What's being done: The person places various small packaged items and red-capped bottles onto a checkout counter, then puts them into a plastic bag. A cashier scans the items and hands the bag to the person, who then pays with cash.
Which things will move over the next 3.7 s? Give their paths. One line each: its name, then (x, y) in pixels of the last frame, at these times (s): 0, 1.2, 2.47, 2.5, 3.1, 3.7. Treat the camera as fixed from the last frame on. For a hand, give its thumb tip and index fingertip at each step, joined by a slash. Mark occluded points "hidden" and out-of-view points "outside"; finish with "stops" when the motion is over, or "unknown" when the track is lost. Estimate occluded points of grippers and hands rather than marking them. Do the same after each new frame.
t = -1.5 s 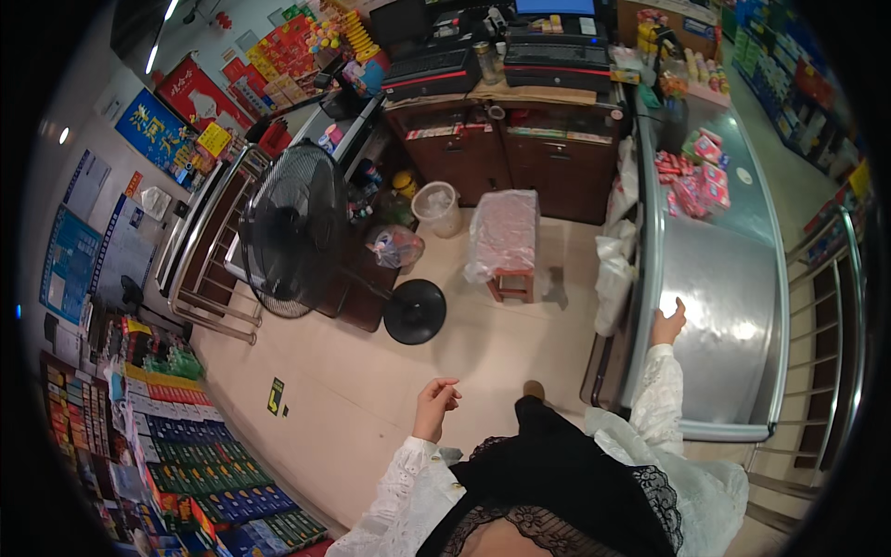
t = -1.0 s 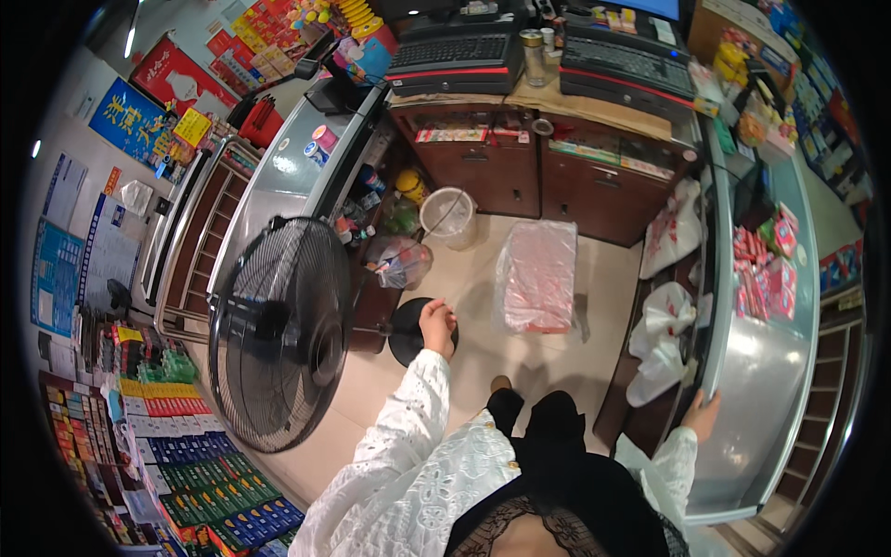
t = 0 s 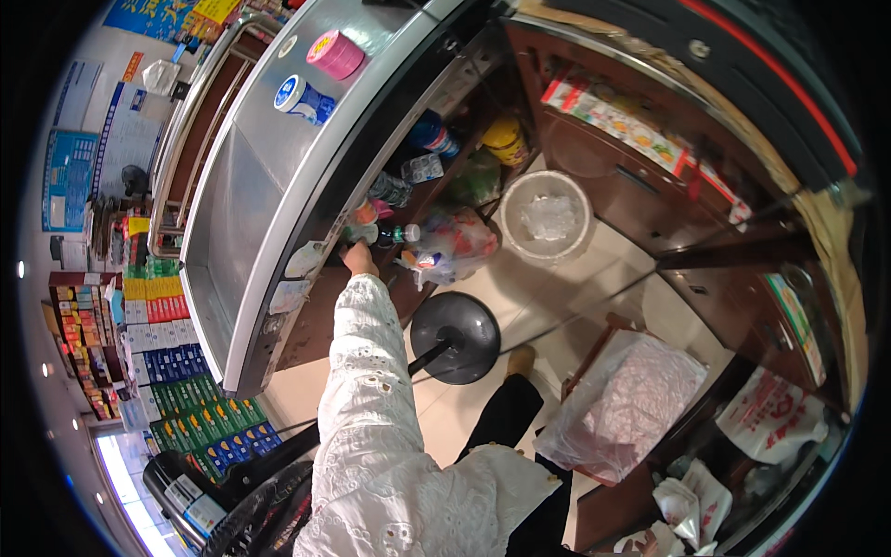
left hand: (362, 236)/(349, 238) (338, 255)/(333, 248) unknown
right hand: (630, 536)/(648, 529) (596, 511)/(596, 508) unknown

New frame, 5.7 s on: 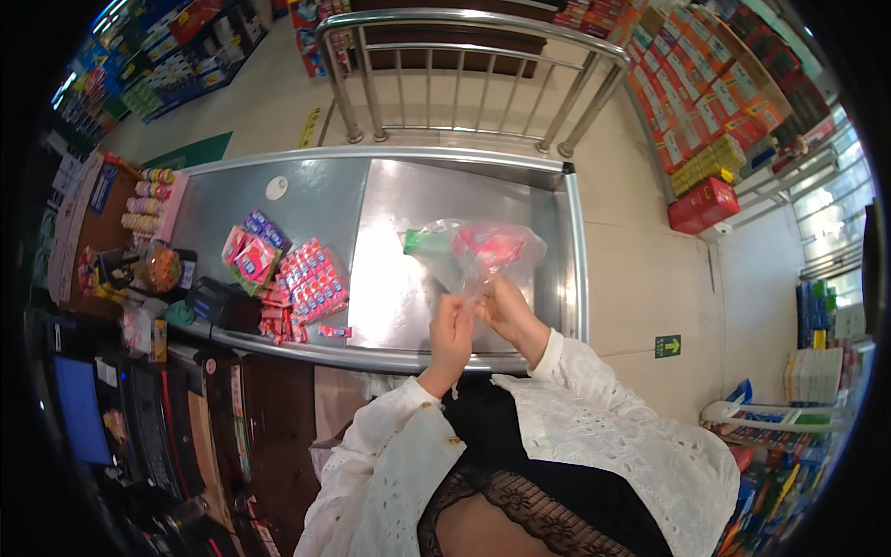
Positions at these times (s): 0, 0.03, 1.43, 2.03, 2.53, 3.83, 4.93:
clear plastic bag: (476, 253) (474, 255) (449, 275) (472, 272) (471, 262) (460, 288) (465, 289)
pink gum multipack: (487, 244) (487, 243) (384, 378) (423, 310) (421, 317) (488, 279) (496, 282)
left hand: (463, 301)/(460, 307) (459, 299)/(457, 305) (341, 379)/(358, 349) (391, 321)/(399, 308) (391, 323)/(394, 306) (349, 327)/(323, 318) (348, 275)/(349, 266)
right hand: (484, 277)/(472, 281) (470, 280)/(462, 282) (456, 279)/(457, 282) (467, 331)/(462, 328) (522, 273)/(519, 267) (511, 248)/(507, 254) (515, 254)/(512, 261)

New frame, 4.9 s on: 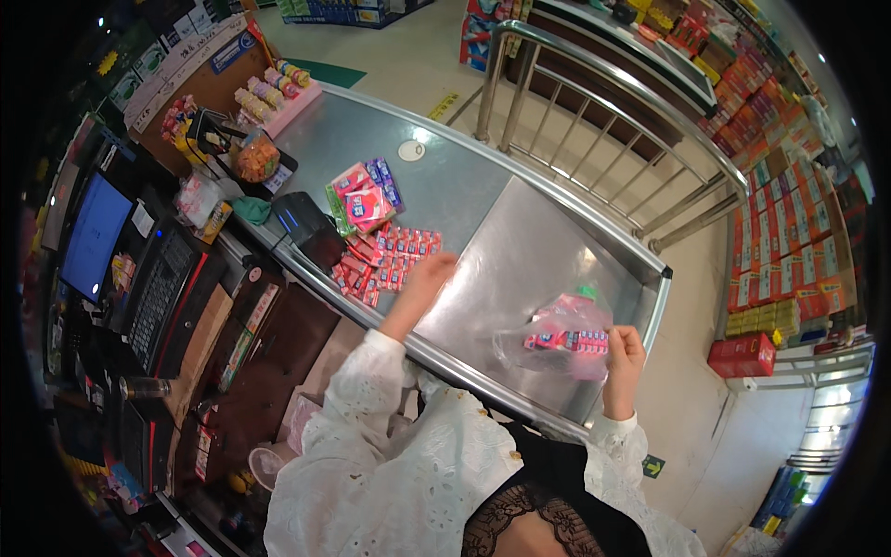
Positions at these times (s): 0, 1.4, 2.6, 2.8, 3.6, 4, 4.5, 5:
clear plastic bag: (557, 338) (552, 337) (571, 334) (580, 338) (592, 344) (578, 345) (574, 334) (594, 329)
pink gum multipack: (586, 345) (583, 342) (585, 332) (598, 335) (615, 346) (608, 336) (613, 324) (608, 333)
stack of pink gum packets: (362, 201) (394, 231) (414, 256) (479, 348) (558, 360) (572, 349) (562, 340) (572, 344)
left hand: (451, 270)/(454, 261) (387, 248)/(376, 247) (409, 253)/(401, 235) (472, 337)/(473, 319) (547, 360)/(553, 347) (454, 246)/(454, 235) (445, 216)/(438, 182) (585, 344)/(578, 359)
right hand: (614, 330)/(608, 335) (598, 332)/(594, 338) (601, 338)/(597, 341) (597, 349)/(593, 351) (619, 365)/(614, 374) (606, 349)/(603, 351) (608, 340)/(604, 338) (598, 352)/(594, 349)

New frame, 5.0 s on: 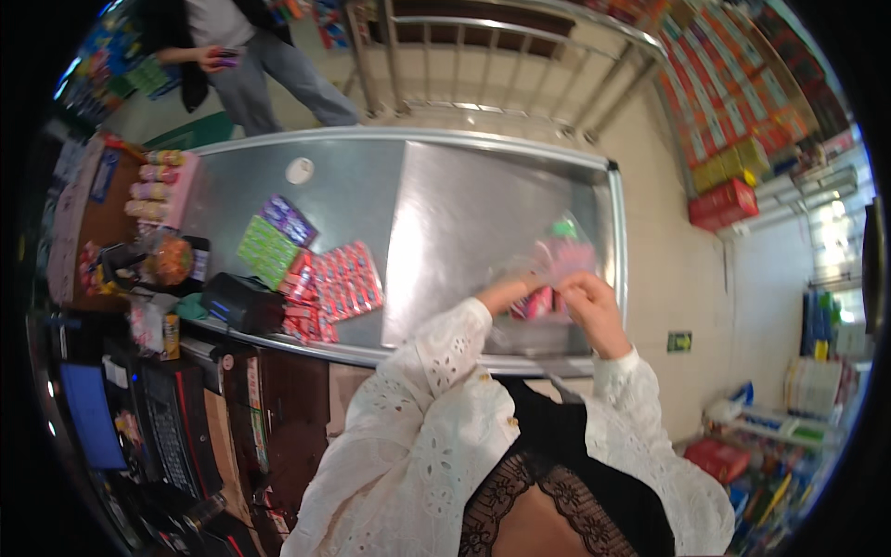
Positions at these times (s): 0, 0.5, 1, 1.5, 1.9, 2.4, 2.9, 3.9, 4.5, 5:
clear plastic bag: (553, 272) (545, 280) (538, 280) (548, 278) (573, 281) (587, 275) (562, 285) (566, 281) (553, 308) (547, 305)
pink gum multipack: (571, 265) (570, 276) (569, 262) (582, 259) (600, 277) (612, 278) (596, 273) hidden (575, 283) (575, 290)
green gum multipack: (267, 251) (267, 251) (267, 246) (365, 287) (529, 325) (558, 266) (554, 282) (578, 276) (549, 318) (547, 322)
left hand: (553, 282)/(554, 297) (317, 196)/(289, 186) (283, 226)/(245, 232) (368, 283)/(344, 243) (551, 327)/(552, 293) (565, 274)/(551, 236) (529, 303)/(516, 270) (508, 236)/(506, 253) (535, 352)/(526, 370) (288, 227)/(267, 235)
right hand: (567, 294)/(562, 292) (594, 285)/(592, 287) (587, 274)/(585, 276) (584, 283)/(577, 282) (577, 329)/(568, 332) (576, 317)/(568, 317) (591, 307)/(600, 291) (612, 323)/(609, 345) (585, 344)/(587, 312) (585, 330)/(589, 333)

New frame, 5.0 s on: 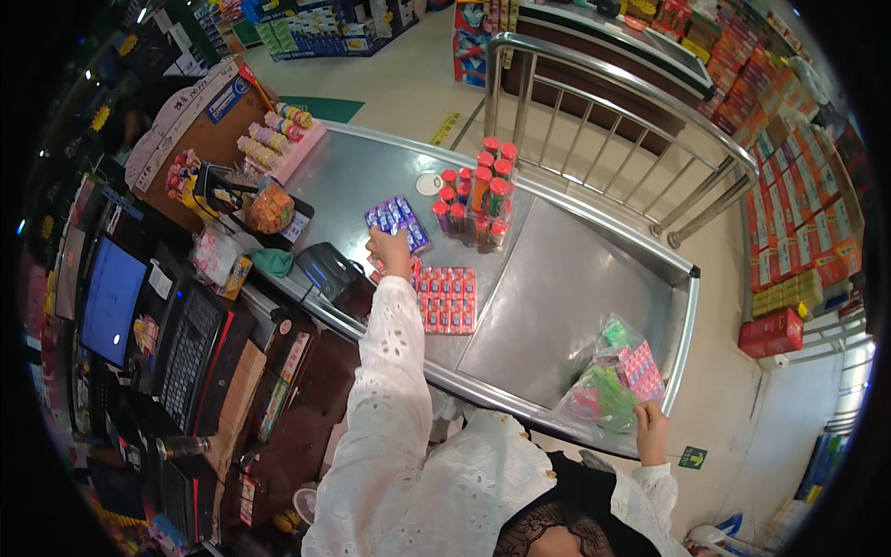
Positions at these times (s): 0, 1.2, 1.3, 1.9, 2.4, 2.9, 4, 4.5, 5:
clear plastic bag: (613, 379) (610, 381) (609, 381) (629, 391) (645, 401) (655, 403) (653, 386) (637, 384) (636, 377)
pink gum multipack: (640, 372) (639, 368) (638, 370) (653, 381) (661, 395) (673, 395) (666, 375) hidden hidden
green gum multipack: (607, 394) (606, 394) (605, 395) (615, 402) (631, 403) hidden hidden (628, 412) (627, 391)
purple gum multipack: (398, 226) (405, 234) (404, 234) (529, 428) (593, 428) (624, 396) (623, 404) (644, 381) (656, 380)
left hand: (401, 231)/(376, 229) (401, 236)/(388, 230) (401, 238)/(387, 231) (512, 428)/(512, 401) (583, 419)/(582, 408) (605, 398)/(606, 398) (602, 389)/(605, 376) (626, 380)/(627, 365) (585, 367)/(583, 369)
right hand: (638, 409)/(640, 413) (635, 400)/(638, 405) (635, 399)/(637, 403) (624, 404)/(631, 403) (620, 434)/(621, 432) (625, 442)/(626, 439) (618, 427)/(622, 426) (671, 385)/(671, 387) (686, 371)/(684, 374)

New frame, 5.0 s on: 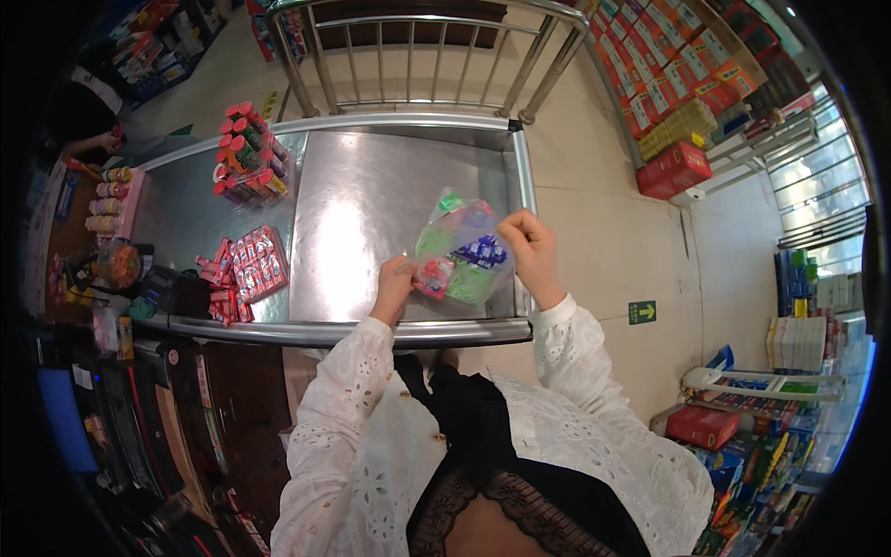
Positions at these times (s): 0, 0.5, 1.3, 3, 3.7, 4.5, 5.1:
clear plastic bag: (462, 253) (470, 250) (472, 264) (498, 279) (474, 267) (461, 288) (466, 299)
green gum multipack: (459, 272) (487, 253) (491, 271) (505, 287) (495, 305) (487, 320) hidden
purple gum multipack: (480, 246) (474, 214) (494, 233) (504, 246) hidden hidden (479, 257)
red gum multipack: (259, 263) (259, 263) (259, 263) (467, 281) (476, 267) (460, 287) (466, 313)
left hand: (414, 266)/(416, 269) (435, 266)/(440, 284) (273, 274)/(252, 281) (441, 299)/(426, 285) (432, 258)/(426, 219) (399, 261)/(400, 272) (390, 296)/(390, 301)
right hand: (505, 223)/(507, 227) (506, 241)/(512, 223) (522, 306)/(525, 308) (517, 319)/(510, 320) (510, 317)/(503, 317) (507, 300)/(515, 297) (538, 272)/(540, 274)

